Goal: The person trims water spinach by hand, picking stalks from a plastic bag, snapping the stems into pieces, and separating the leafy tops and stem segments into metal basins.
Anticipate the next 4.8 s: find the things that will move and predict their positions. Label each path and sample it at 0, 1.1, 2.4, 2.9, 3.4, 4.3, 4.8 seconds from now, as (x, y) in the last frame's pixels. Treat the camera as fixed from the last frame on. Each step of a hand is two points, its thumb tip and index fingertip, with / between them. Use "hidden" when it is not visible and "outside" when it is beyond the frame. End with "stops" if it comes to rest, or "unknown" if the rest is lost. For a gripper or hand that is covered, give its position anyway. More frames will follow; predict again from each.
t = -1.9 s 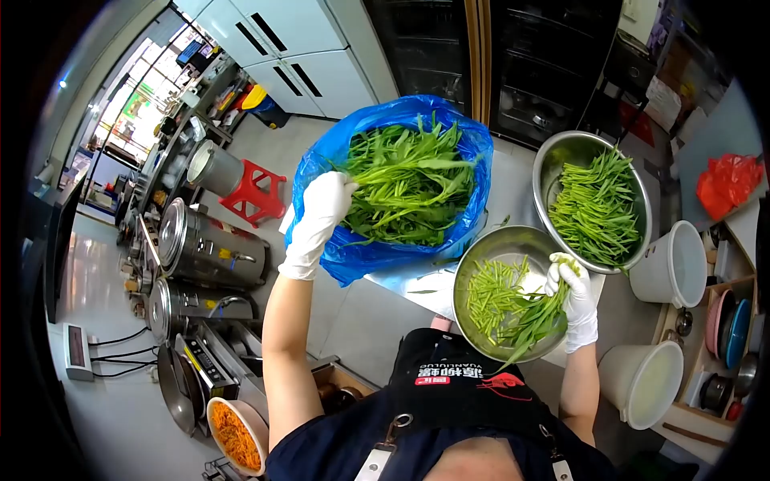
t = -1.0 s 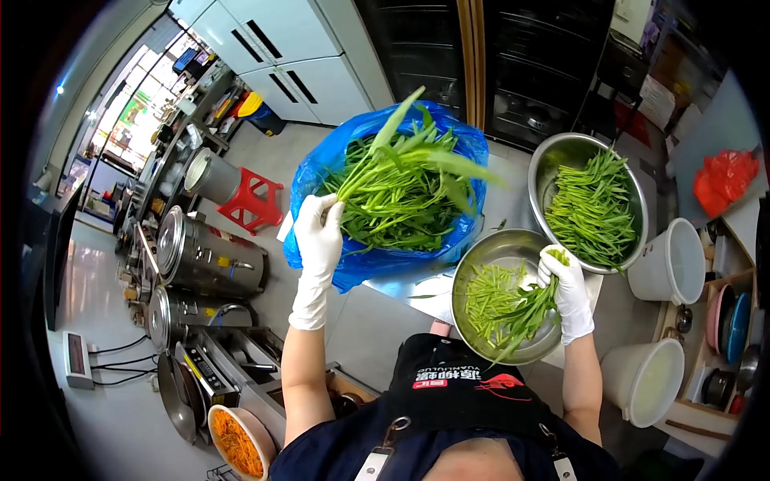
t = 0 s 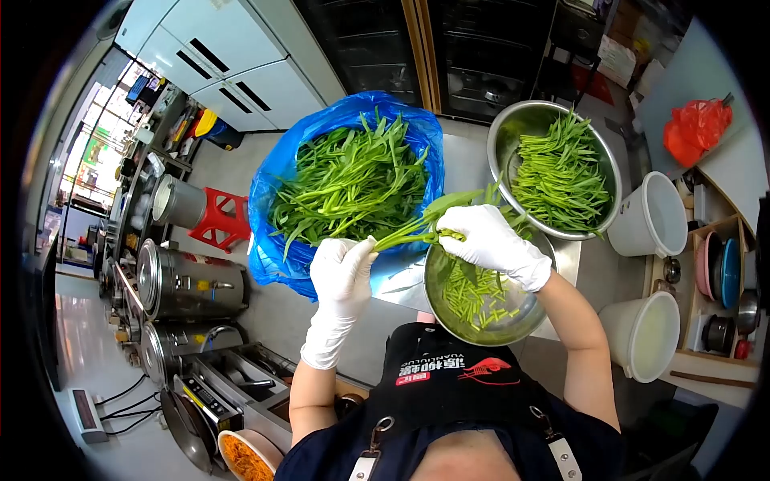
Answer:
bunch of leafy water spinach tops: (499, 216) (477, 228) (518, 284) (515, 280) (490, 214) (479, 279) (533, 260)
water spinach stalks: (411, 230) (414, 257) hidden hidden hidden hidden hidden
single water spinach stalk: hidden hidden (339, 178) (338, 153) (401, 172) (453, 234) hidden
left hand: (373, 252)/(372, 242) (413, 259)/(414, 273) (311, 191)/(309, 187) (299, 182)/(297, 174) (346, 207)/(346, 195) (444, 248)/(453, 230) (353, 198)/(354, 197)
right hand: (444, 241)/(441, 231) (424, 271)/(417, 259) (552, 232)/(547, 222) (532, 223)/(527, 217) (461, 209)/(462, 197) (464, 228)/(460, 226) (557, 216)/(551, 215)

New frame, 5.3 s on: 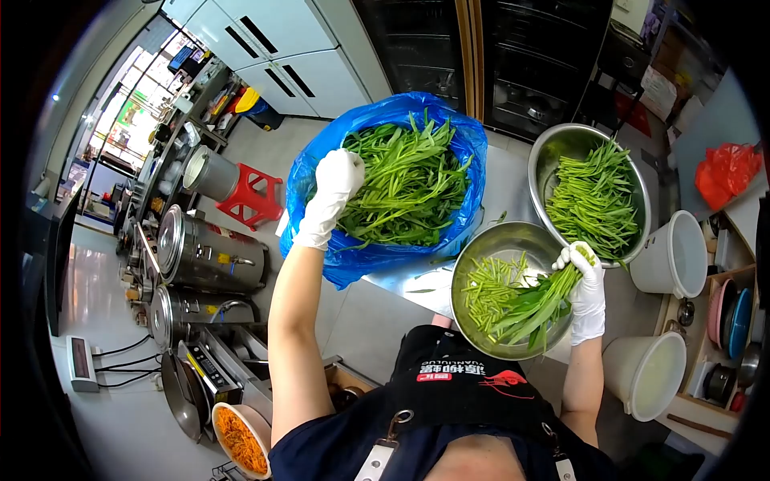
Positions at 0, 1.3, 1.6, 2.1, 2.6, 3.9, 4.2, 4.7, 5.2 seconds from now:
bunch of leafy water spinach tops: (544, 301) (536, 302) (486, 265) (463, 215) (479, 235) (514, 218) (497, 253) (508, 231) (514, 294)
water spinach stalks: (387, 171) (386, 170) (409, 195) (402, 224) (411, 192) (420, 232) (426, 228) (435, 248) (500, 266)
left hand: (358, 163)/(356, 161) (354, 179)/(352, 174) (379, 208)/(379, 200) (395, 229)/(391, 223) (385, 231)/(390, 220) (373, 244)/(384, 231) (389, 247)/(392, 236) (425, 252)/(430, 252) (491, 268)/(498, 261)
right hand: (572, 252)/(571, 249) (552, 252)/(548, 247) (453, 236)/(452, 227) (399, 228)/(402, 223) (476, 187)/(471, 185) (455, 229)/(453, 220) (487, 200)/(484, 201) (444, 257)/(442, 243) (517, 244)/(511, 242)

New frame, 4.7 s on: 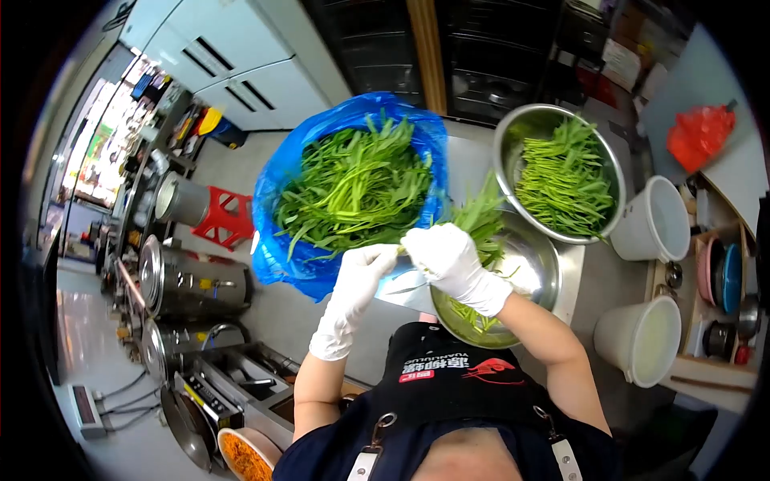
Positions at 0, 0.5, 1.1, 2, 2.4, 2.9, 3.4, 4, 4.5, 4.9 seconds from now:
bunch of leafy water spinach tops: (475, 222) (490, 285) (584, 152) hidden hidden hidden hidden hidden hidden hidden
water spinach stalks: (403, 249) (472, 258) hidden hidden hidden hidden hidden hidden hidden hidden
leafy water spinach sprigs: hidden hidden hidden hidden hidden (348, 169) (343, 171) (440, 247) (528, 244) (511, 254)
left hand: (394, 255)/(399, 253) (462, 262)/(468, 254) (495, 306)/(494, 283) (329, 231)/(326, 224) (324, 202)/(321, 200) (317, 188)/(320, 186) (302, 212)/(309, 200) (409, 256)/(421, 245) (353, 205)/(346, 208) (305, 190)/(303, 189)
right hand: (413, 257)/(409, 243) (486, 235)/(480, 233) (550, 161)/(550, 161) (416, 208)/(414, 202) (399, 239)/(398, 235) (432, 233)/(430, 228) (427, 222)/(423, 214) (431, 243)/(429, 240) (532, 222)/(519, 223) (511, 238)/(501, 239)

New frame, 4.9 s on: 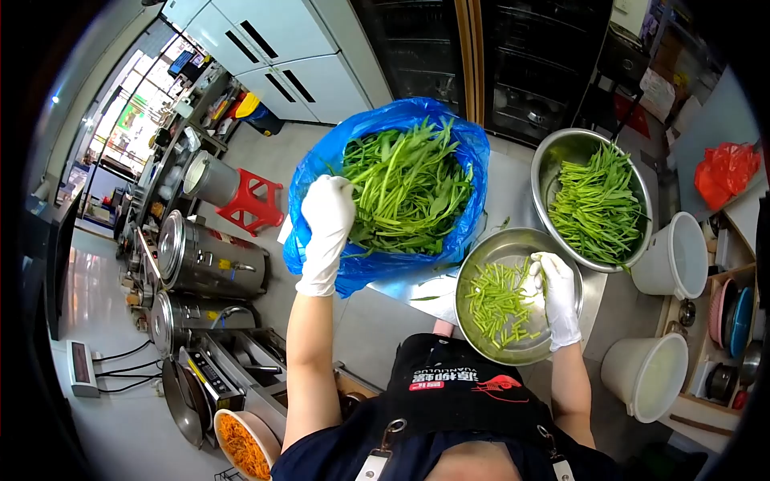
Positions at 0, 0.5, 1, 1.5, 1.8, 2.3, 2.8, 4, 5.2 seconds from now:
leafy water spinach sprigs: (540, 274) (530, 270) (489, 227) (496, 215) (496, 236) (507, 226) (500, 256) (553, 293) (533, 224)
water spinach stalks: (383, 171) (368, 176) (336, 159) (399, 218) (435, 210) (453, 230) (484, 245) hidden hidden
single water spinach stalk: hidden hidden hidden hidden hidden hidden hidden (392, 182) (481, 213)
left hand: (348, 185)/(345, 184) (319, 203)/(317, 205) (268, 224)/(265, 216) (356, 248)/(351, 239) (393, 245)/(390, 246) (423, 251)/(424, 263) (482, 250)/(483, 248) (355, 205)/(356, 200) (421, 229)/(420, 222)
right hand: (543, 258)/(533, 258) (532, 253)/(522, 254) (470, 223)/(472, 217) (435, 214)/(430, 208) (493, 187)/(489, 185) (440, 263)/(429, 243) (490, 246)/(489, 238) (559, 258)/(550, 259) (524, 220)/(525, 208)

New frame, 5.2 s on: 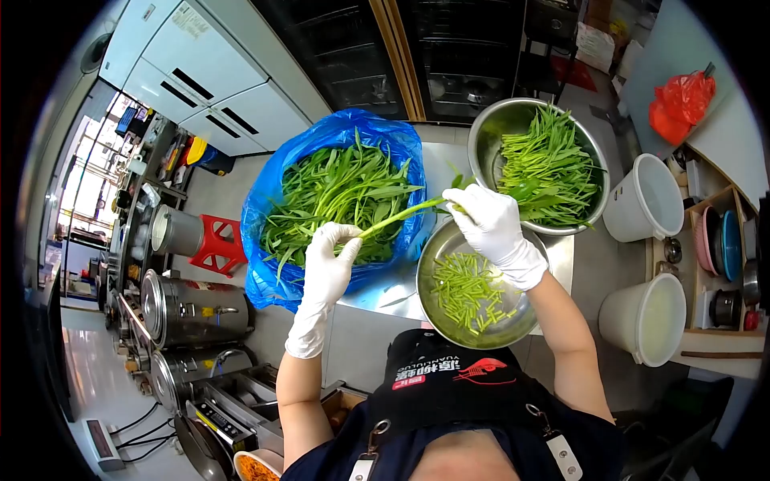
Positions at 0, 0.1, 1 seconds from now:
leafy water spinach sprigs: (463, 209) (458, 211) (475, 237)
left hand: (357, 241)/(355, 235) (363, 245)/(362, 241) (380, 248)/(380, 246)

